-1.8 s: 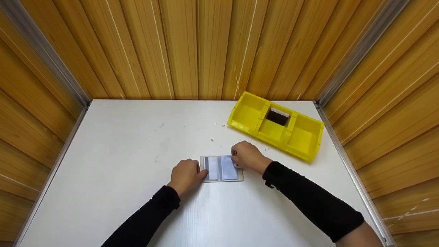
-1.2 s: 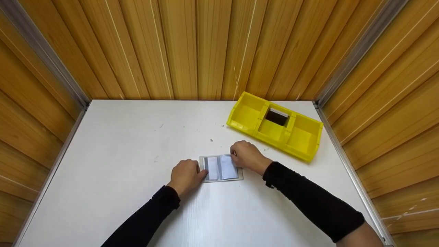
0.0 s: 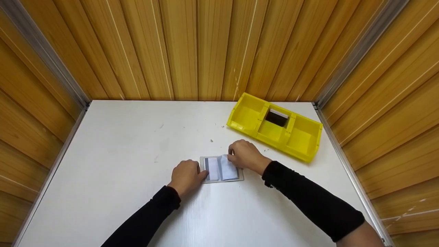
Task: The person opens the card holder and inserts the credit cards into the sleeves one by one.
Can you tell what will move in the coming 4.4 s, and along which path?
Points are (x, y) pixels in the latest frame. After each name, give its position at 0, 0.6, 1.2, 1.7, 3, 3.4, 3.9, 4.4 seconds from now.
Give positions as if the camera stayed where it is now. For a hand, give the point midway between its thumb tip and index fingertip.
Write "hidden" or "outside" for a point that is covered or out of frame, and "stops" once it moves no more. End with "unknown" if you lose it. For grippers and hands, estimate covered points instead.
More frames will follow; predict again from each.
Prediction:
right hand: (233, 159) (227, 157) (221, 157) (216, 158) (211, 164) (219, 166) (231, 159) (253, 139)

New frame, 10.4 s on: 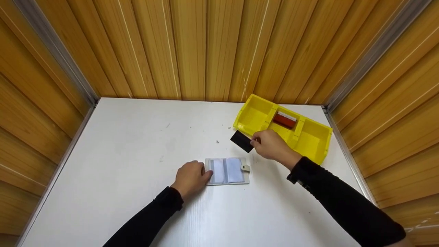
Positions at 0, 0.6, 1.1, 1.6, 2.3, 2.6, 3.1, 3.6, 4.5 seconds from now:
black credit card: (242, 141) (233, 159) (234, 163) (233, 166) (232, 166) (231, 166) (233, 166) (231, 167) (226, 167)
right hand: (255, 145) (246, 162) (247, 167) (247, 170) (247, 171) (246, 171) (249, 173) (247, 173) (243, 174)

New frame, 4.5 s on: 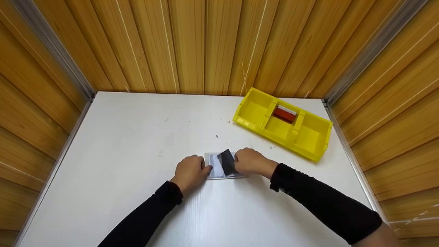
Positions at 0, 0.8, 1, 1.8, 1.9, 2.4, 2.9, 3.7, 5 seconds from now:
black credit card: (226, 162) (221, 163) (221, 163) (221, 163) (220, 163) (218, 164) stops
right hand: (243, 168) (240, 169) (240, 169) (236, 171) (236, 172) (233, 172) (232, 171) stops

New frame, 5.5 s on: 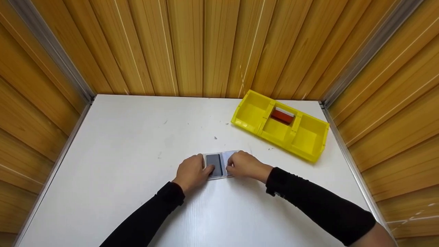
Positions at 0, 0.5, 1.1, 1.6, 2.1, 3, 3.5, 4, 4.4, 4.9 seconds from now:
beige card holder with clear sleeves: (222, 165) (224, 165) (225, 165) (225, 165) (225, 165) (222, 165) (216, 166) (211, 170) (211, 173) (211, 169)
left hand: (211, 170) (220, 164) (220, 164) (212, 168) (206, 171) (197, 171) (194, 167) (188, 168) stops
right hand: (232, 172) (237, 173) (247, 170) (246, 166) (248, 164) (242, 155) (227, 153) (204, 158) (196, 167) (209, 158)

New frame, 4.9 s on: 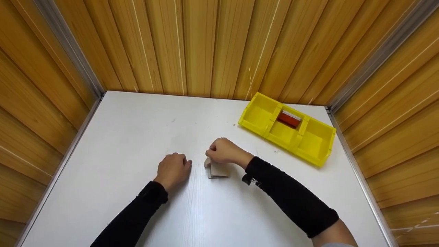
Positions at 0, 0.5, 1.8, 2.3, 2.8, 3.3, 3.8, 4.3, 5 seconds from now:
beige card holder with clear sleeves: (217, 169) (219, 163) (215, 166) (219, 163) (238, 154) (241, 138) (219, 156) (220, 165) (222, 164)
left hand: (192, 167) (194, 167) (194, 167) (193, 167) (195, 168) (194, 168) (194, 168) (197, 168) (210, 169)
right hand: (217, 157) (235, 155) (226, 164) (230, 160) (245, 149) (247, 143) (227, 162) (225, 162) (238, 168)

